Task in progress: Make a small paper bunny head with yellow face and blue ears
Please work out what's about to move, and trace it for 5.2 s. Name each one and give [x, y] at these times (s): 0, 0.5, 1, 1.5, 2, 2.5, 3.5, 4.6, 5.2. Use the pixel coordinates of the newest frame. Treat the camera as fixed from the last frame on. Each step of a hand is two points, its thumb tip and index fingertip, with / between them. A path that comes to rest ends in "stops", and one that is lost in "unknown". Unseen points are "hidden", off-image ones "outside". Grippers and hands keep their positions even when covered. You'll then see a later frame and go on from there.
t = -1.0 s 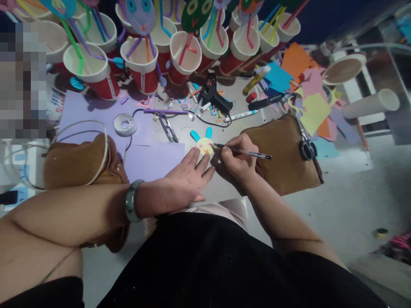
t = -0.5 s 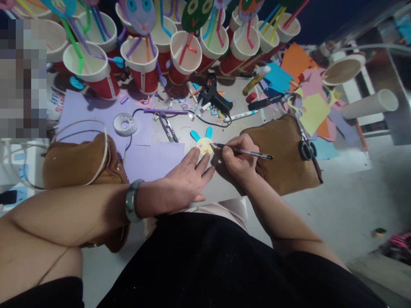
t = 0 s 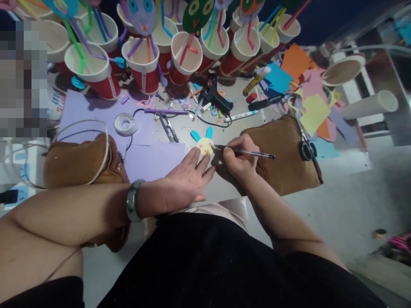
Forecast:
black pen: [244, 151] [241, 150] [252, 152] [246, 153] [232, 157] stops
right hand: [225, 146]/[230, 149] [223, 146]/[227, 148] [230, 145]/[235, 147] [225, 148]/[231, 151] [214, 154]/[218, 153] stops

